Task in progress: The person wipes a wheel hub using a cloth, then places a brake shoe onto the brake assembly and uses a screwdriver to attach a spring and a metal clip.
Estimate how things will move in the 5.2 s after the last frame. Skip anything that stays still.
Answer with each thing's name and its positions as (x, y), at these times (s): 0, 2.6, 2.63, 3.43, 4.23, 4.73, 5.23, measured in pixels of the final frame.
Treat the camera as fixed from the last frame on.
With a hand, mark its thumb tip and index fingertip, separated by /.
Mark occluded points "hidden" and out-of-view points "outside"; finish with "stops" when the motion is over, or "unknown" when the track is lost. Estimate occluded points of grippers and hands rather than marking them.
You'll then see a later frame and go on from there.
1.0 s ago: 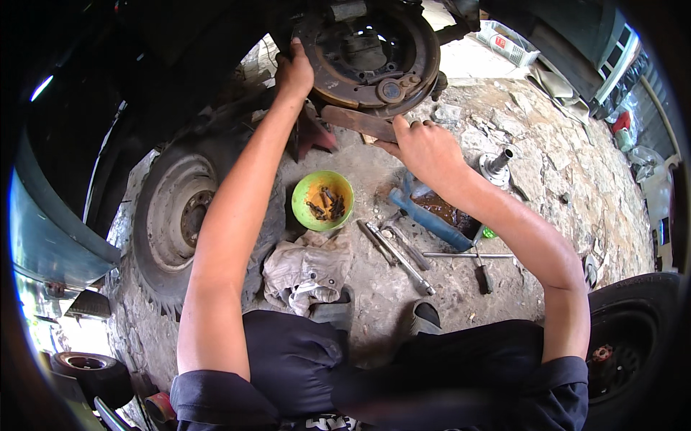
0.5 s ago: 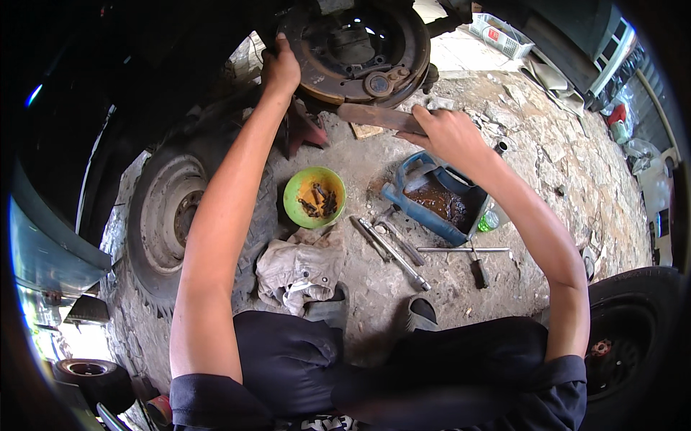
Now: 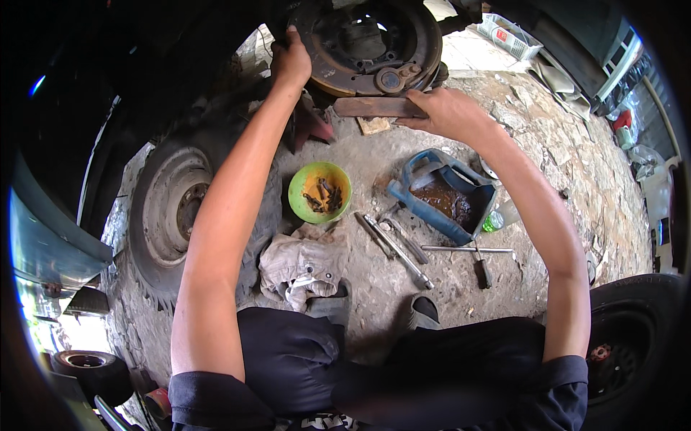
wooden-handled wire brush: (382, 108) (419, 211) (416, 208) (400, 176) (413, 195) (406, 221) (407, 233)
left hand: (292, 26)/(282, 41) (368, 151)/(371, 142) (361, 155)/(362, 151) (351, 132)/(353, 128) (365, 184)/(366, 184) (364, 240)/(363, 224) (355, 239)/(355, 224)
right hand: (411, 122)/(421, 101) (431, 215)/(424, 198) (430, 215)/(423, 197) (413, 221)/(410, 205) (414, 233)/(418, 217) (412, 245)/(413, 228) (384, 249)/(383, 243)

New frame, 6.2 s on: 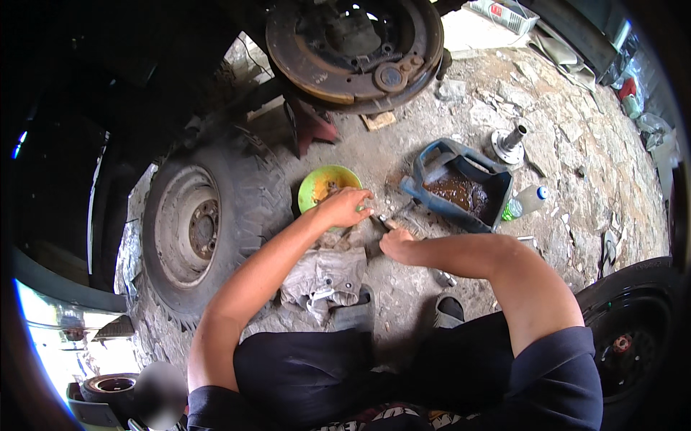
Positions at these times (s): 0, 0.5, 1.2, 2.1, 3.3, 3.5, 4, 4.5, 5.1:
flat metal screwdriver: (389, 228) (390, 227) (460, 44) (421, 108) (442, 109) (428, 103) (442, 97) (452, 83) (455, 90)
left hand: (371, 213)/(371, 197) (359, 179)/(357, 167) (334, 74)/(328, 66) (383, 46)/(367, 53) (382, 39)/(362, 41) (374, 41)/(360, 47) (362, 18)/(355, 29) (364, 47)/(357, 55) (391, 28)/(377, 37)
right hand: (392, 249)/(392, 248) (390, 234)/(402, 217) (434, 54)/(435, 63) (412, 109)/(407, 98) (430, 102)/(428, 90) (424, 105)/(422, 97) (434, 100)/(426, 90) (442, 83)/(434, 77) (445, 88)/(438, 78)

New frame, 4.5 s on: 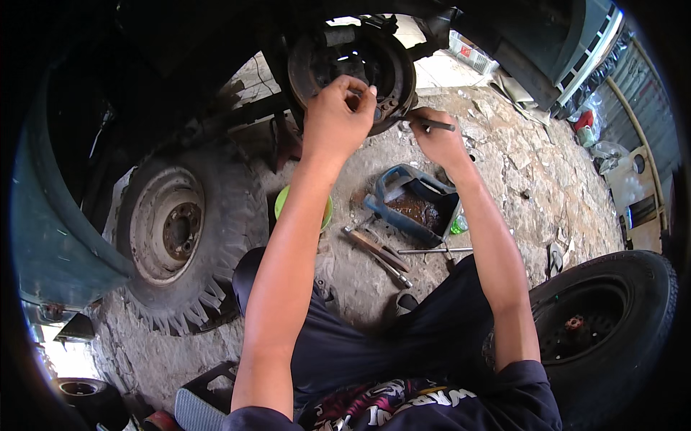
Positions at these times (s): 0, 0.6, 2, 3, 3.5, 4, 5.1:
left hand: (373, 93)/(366, 97) (395, 86)/(384, 89) (386, 87)/(380, 89) (375, 85)/(367, 87) (374, 83)/(366, 89) (373, 84)/(364, 86) (367, 82)/(358, 85)

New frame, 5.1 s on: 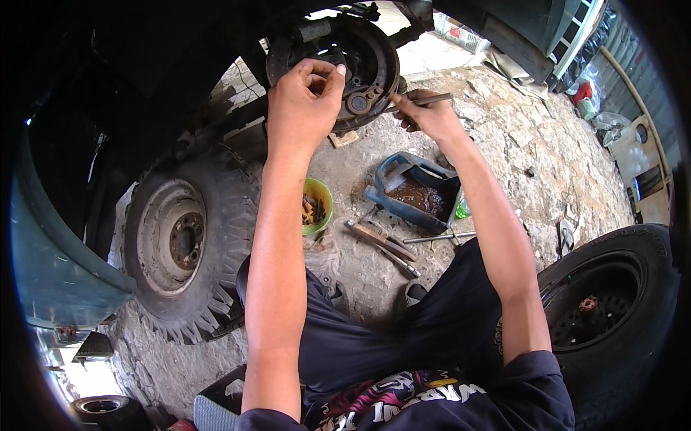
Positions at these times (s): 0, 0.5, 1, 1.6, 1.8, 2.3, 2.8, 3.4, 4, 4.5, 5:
flat metal screwdriver: (420, 101) (404, 110) (396, 115) (372, 144) (407, 109) (400, 114) (394, 118) (407, 109) (413, 106) (425, 92) (419, 91)
right hand: (395, 98)/(398, 105) (392, 113)/(391, 110) (387, 115)/(384, 110) (371, 136)/(369, 133) (397, 106)/(398, 104) (387, 112)/(389, 114) (381, 117)/(381, 117) (398, 109)/(399, 106) (405, 107)/(401, 101) (414, 94)/(410, 90) (412, 91)/(408, 85)

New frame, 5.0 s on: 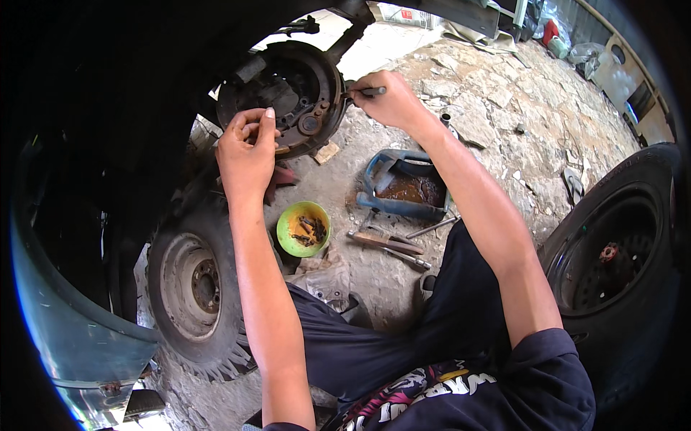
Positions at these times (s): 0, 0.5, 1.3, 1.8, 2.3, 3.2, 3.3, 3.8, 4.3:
flat metal screwdriver: (364, 92) (364, 93) (363, 92) (364, 95) (363, 98) (359, 105) (347, 124) (335, 149) (331, 167)
left hand: (271, 112)/(269, 115) (284, 114)/(282, 119) (285, 115)/(282, 118) (284, 113)/(281, 119) (283, 115)/(281, 119) (283, 114)/(281, 118) (280, 115)/(278, 118) stops
right hand: (357, 94)/(353, 89) (359, 97)/(351, 95) (355, 94)/(351, 90) (357, 98)/(352, 94) (356, 99)/(350, 92) (352, 107)/(350, 108) (342, 122)/(342, 123) (334, 139)/(333, 140) (333, 159)/(335, 151)

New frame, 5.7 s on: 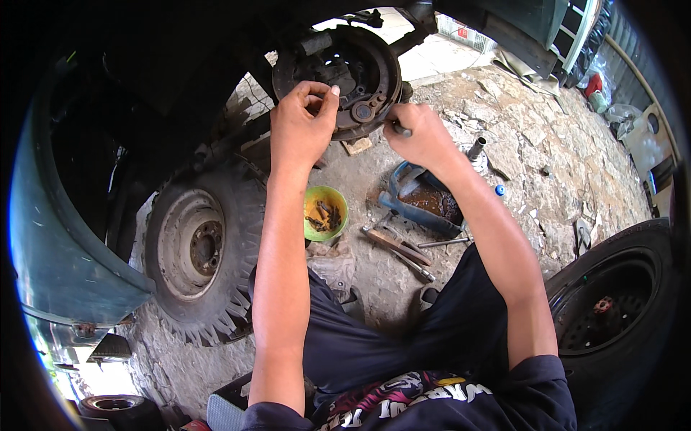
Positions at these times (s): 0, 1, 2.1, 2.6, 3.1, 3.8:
flat metal screwdriver: (397, 128) (401, 122) (419, 88) (445, 92) (446, 75) (416, 69)
left hand: (337, 93)/(330, 96) (270, 101)/(267, 109) (281, 94)/(280, 105) (291, 95)/(273, 95) (286, 94)/(276, 96) (275, 84)/(265, 89)
right hand: (388, 130)/(393, 128) (383, 126)/(382, 124) (406, 86)/(412, 102) (446, 58)/(447, 82) (435, 69)/(437, 65) (398, 58)/(404, 57)

